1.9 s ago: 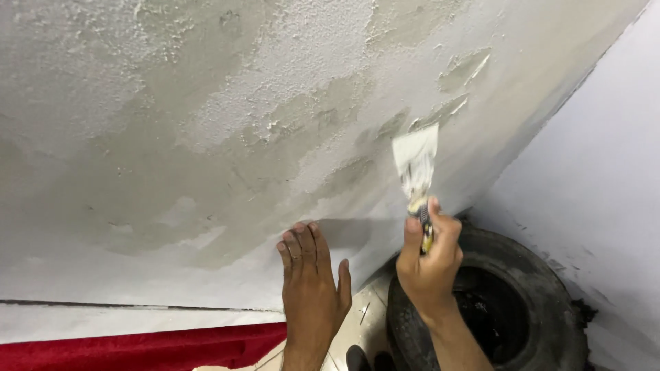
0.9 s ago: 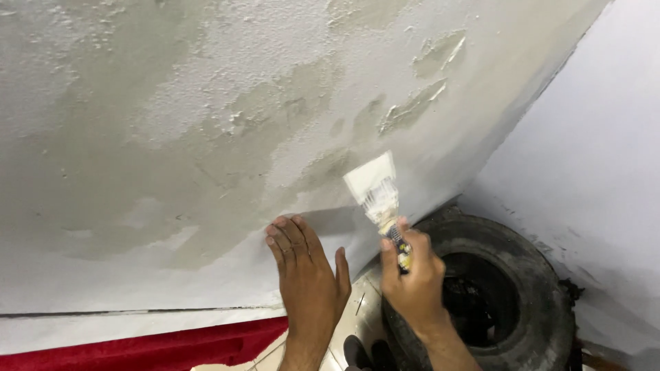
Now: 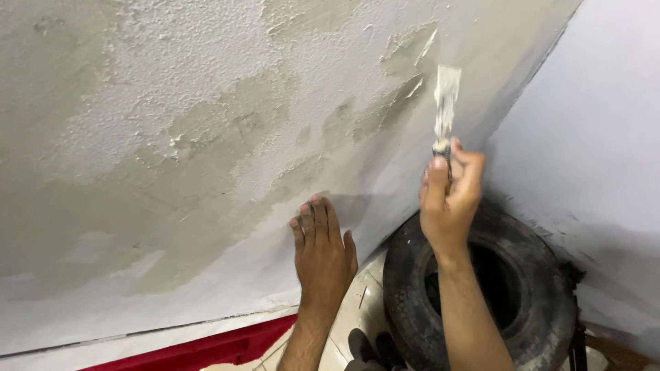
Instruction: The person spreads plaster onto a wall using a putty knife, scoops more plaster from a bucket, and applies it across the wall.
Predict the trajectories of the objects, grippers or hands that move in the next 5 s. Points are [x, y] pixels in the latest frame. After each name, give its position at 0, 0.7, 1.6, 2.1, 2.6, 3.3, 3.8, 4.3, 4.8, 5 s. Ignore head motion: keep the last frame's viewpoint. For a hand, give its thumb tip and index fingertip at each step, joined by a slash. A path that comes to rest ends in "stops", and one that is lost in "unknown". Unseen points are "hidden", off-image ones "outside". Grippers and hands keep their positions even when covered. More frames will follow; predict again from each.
putty knife with black and yellow handle: [444, 122] [452, 112] [405, 164] [389, 165] [422, 168] [443, 126] [434, 137] [436, 144] [438, 153] [424, 123]
right hand: [436, 159]/[443, 153] [450, 151]/[455, 141] [411, 194]/[418, 180] [399, 198]/[406, 184] [420, 192]/[422, 186] [443, 151]/[441, 146] [433, 168]/[434, 162] [426, 177]/[434, 167] [430, 186]/[436, 187] [423, 159]/[426, 153]

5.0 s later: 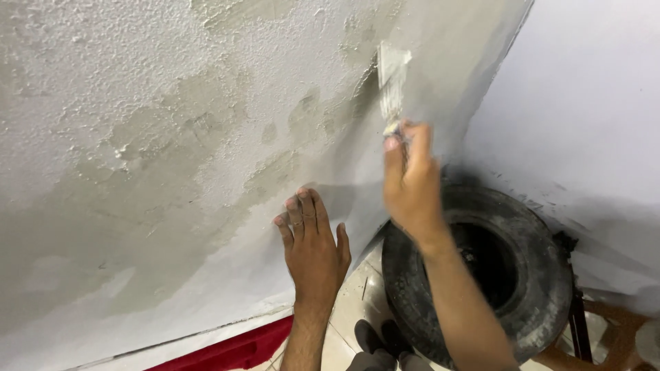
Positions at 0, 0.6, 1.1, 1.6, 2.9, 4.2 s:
putty knife with black and yellow handle: [392, 106] [365, 153] [358, 151] [353, 148] [399, 144] [365, 166]
left hand: [340, 225]/[309, 194] [341, 224]/[309, 192] [342, 224]/[310, 192] [316, 231]/[312, 192] [321, 230]/[314, 191] [309, 233]/[313, 190]
right hand: [395, 145]/[398, 138] [365, 185]/[377, 169] [357, 185]/[371, 176] [349, 175]/[362, 166] [388, 179]/[398, 171] [367, 198]/[375, 189]

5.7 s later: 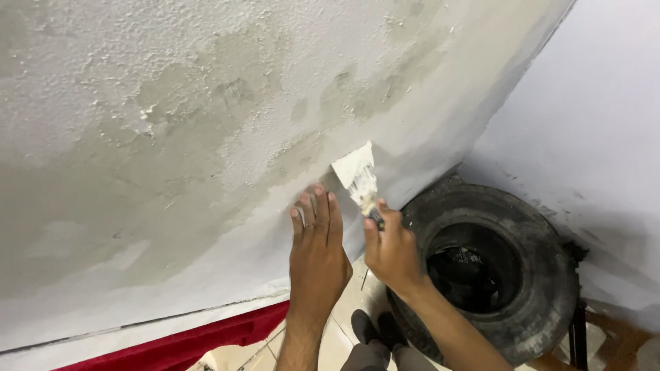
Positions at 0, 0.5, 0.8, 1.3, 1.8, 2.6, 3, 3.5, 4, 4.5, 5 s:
putty knife with black and yellow handle: [363, 190] [349, 195] [334, 182] [349, 204] [347, 192] [322, 221] [328, 178] [342, 171] [277, 182] [290, 171] [308, 166]
left hand: [327, 239]/[327, 197] [319, 234]/[321, 194] [306, 248]/[282, 214] [286, 255]/[260, 225] [284, 254]/[255, 226] [282, 254]/[254, 224] [281, 257]/[257, 224] [284, 265]/[262, 225] [280, 265]/[254, 230] [277, 269]/[257, 228] [269, 270]/[249, 229]
right hand: [366, 220]/[379, 202] [355, 225]/[369, 204] [342, 215]/[357, 201] [342, 232]/[343, 235] [338, 214]/[354, 211] [326, 254]/[341, 230] [334, 212]/[348, 194] [341, 209]/[353, 200] [284, 215]/[297, 195] [297, 220]/[312, 187] [309, 209]/[327, 191]

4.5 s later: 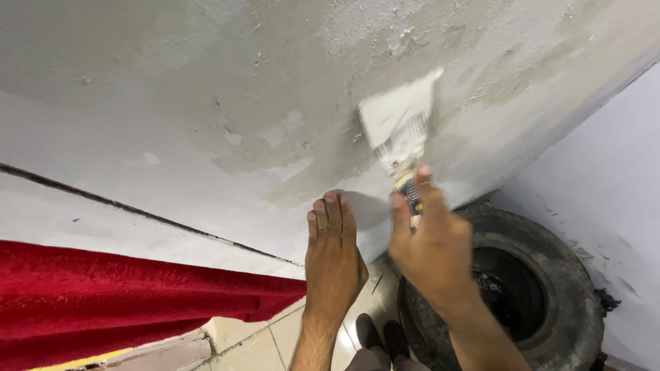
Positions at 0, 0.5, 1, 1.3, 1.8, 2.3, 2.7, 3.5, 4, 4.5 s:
putty knife with black and yellow handle: [401, 153] [424, 151] [464, 104] [402, 178] [415, 166] [428, 144] [542, 90] [412, 190] [465, 143] [540, 160]
left hand: [344, 246]/[338, 202] [337, 245]/[333, 201] [331, 235]/[296, 206] [332, 236]/[298, 207] [331, 235]/[296, 205] [333, 235]/[292, 209] [332, 232]/[290, 208] [394, 237]/[356, 206] [405, 235]/[385, 192] [405, 231]/[389, 193]
right hand: [395, 201]/[420, 172] [414, 192]/[435, 179] [460, 168]/[481, 156] [403, 224]/[426, 189] [415, 207]/[427, 197] [428, 188]/[443, 169] [526, 141]/[539, 137] [411, 230]/[425, 213] [451, 187]/[472, 173] [533, 190]/[535, 186]

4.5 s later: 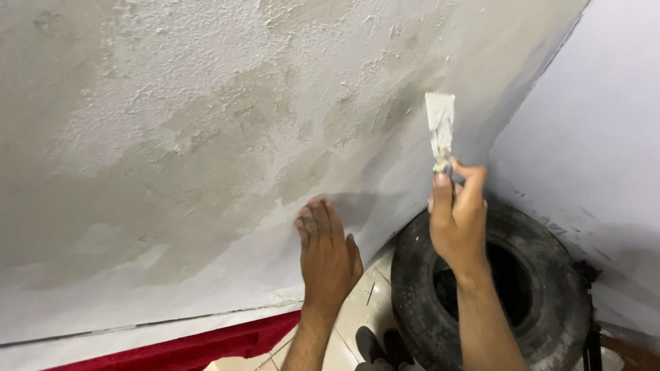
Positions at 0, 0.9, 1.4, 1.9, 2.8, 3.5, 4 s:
putty knife with black and yellow handle: [441, 147] [407, 196] [390, 201] [414, 196] [405, 205] [387, 210] [398, 203]
left hand: [349, 236]/[323, 204] [336, 233]/[328, 200] [342, 231]/[332, 199] [345, 233]/[334, 199] [338, 241]/[346, 203] stops
right hand: [440, 176]/[446, 172] [402, 226]/[406, 219] [388, 224]/[397, 218] [412, 222]/[411, 219] [399, 230]/[405, 226] [390, 232]/[394, 230] [398, 225]/[402, 219]

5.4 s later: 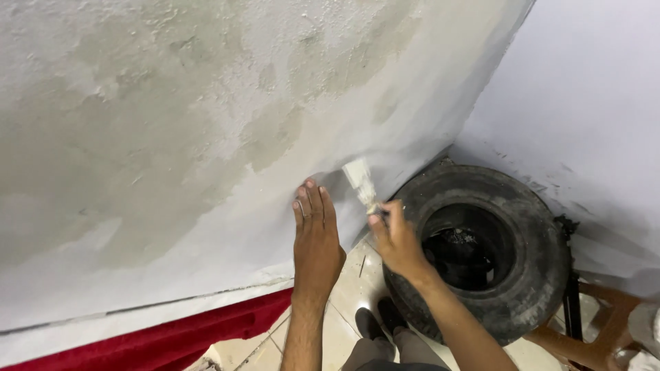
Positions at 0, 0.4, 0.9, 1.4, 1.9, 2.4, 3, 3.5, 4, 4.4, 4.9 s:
putty knife with black and yellow handle: [366, 193] [358, 178] [285, 229] [194, 145] [237, 221] [190, 188] [109, 183] [140, 219] [114, 201] [195, 234] [185, 219]
left hand: [318, 235]/[319, 190] [304, 254]/[299, 208] [253, 277]/[222, 237] [180, 260]/[131, 232] [178, 267]/[122, 244] [174, 265]/[110, 247] [173, 273]/[130, 239] [177, 274]/[137, 237] [172, 277]/[134, 241] [158, 279]/[120, 240] [157, 281]/[125, 235]
right hand: [372, 218]/[378, 210] [356, 201]/[363, 194] [292, 263]/[305, 240] [202, 189]/[227, 175] [230, 261]/[258, 236] [197, 232]/[215, 213] [131, 246]/[145, 219] [169, 250]/[151, 228] [136, 253]/[143, 208] [216, 278]/[224, 251] [209, 252]/[202, 226]

